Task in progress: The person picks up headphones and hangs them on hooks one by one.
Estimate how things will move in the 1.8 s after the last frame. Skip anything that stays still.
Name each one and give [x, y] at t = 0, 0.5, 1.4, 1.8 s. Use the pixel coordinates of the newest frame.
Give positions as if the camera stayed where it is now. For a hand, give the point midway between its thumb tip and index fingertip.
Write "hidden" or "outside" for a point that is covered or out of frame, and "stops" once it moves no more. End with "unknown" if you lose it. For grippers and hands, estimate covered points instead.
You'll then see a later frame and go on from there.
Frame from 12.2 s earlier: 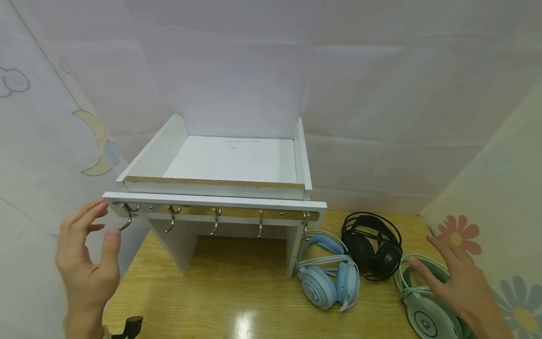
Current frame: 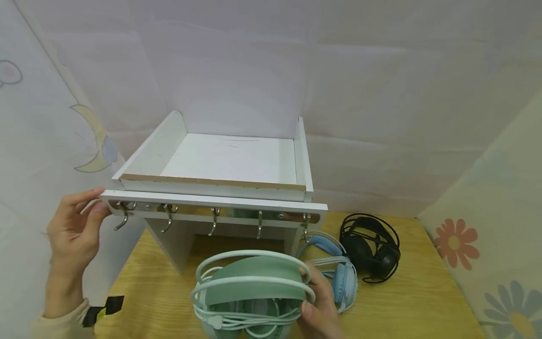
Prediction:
green headphones: [252, 297] [235, 300] [220, 297] [202, 292]
right hand: [303, 290] [287, 294] [270, 292] [252, 288]

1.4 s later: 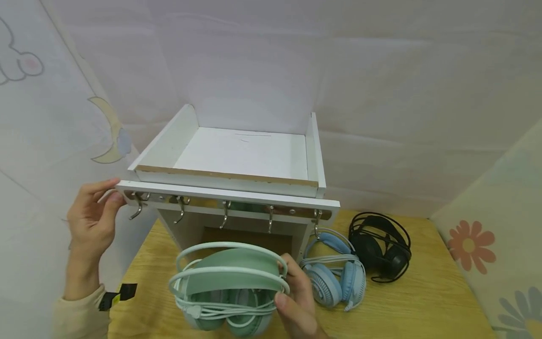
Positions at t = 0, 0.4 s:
green headphones: [230, 288] [213, 283]
right hand: [280, 286] [262, 281]

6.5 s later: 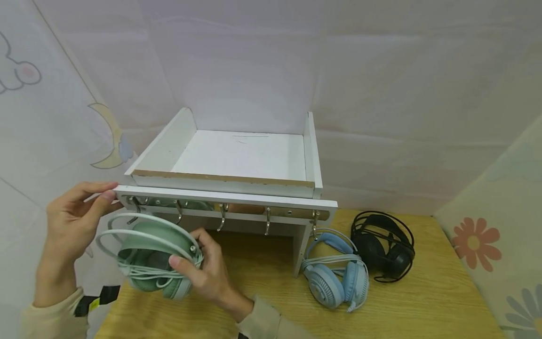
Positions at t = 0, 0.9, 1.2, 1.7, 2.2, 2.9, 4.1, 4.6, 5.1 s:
right hand: [178, 257] [172, 256] [173, 255] [173, 251] [169, 253] [186, 250] [248, 270] [277, 264] [292, 257]

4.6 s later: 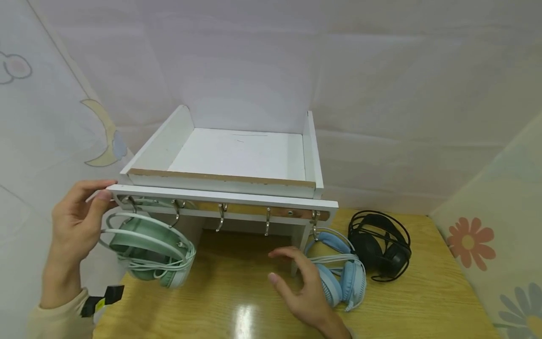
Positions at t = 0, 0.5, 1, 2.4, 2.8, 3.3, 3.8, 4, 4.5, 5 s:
right hand: [276, 265] [291, 257] [309, 252] [357, 257] [364, 261] [366, 263] [366, 261] [365, 261] [356, 256] [353, 255]

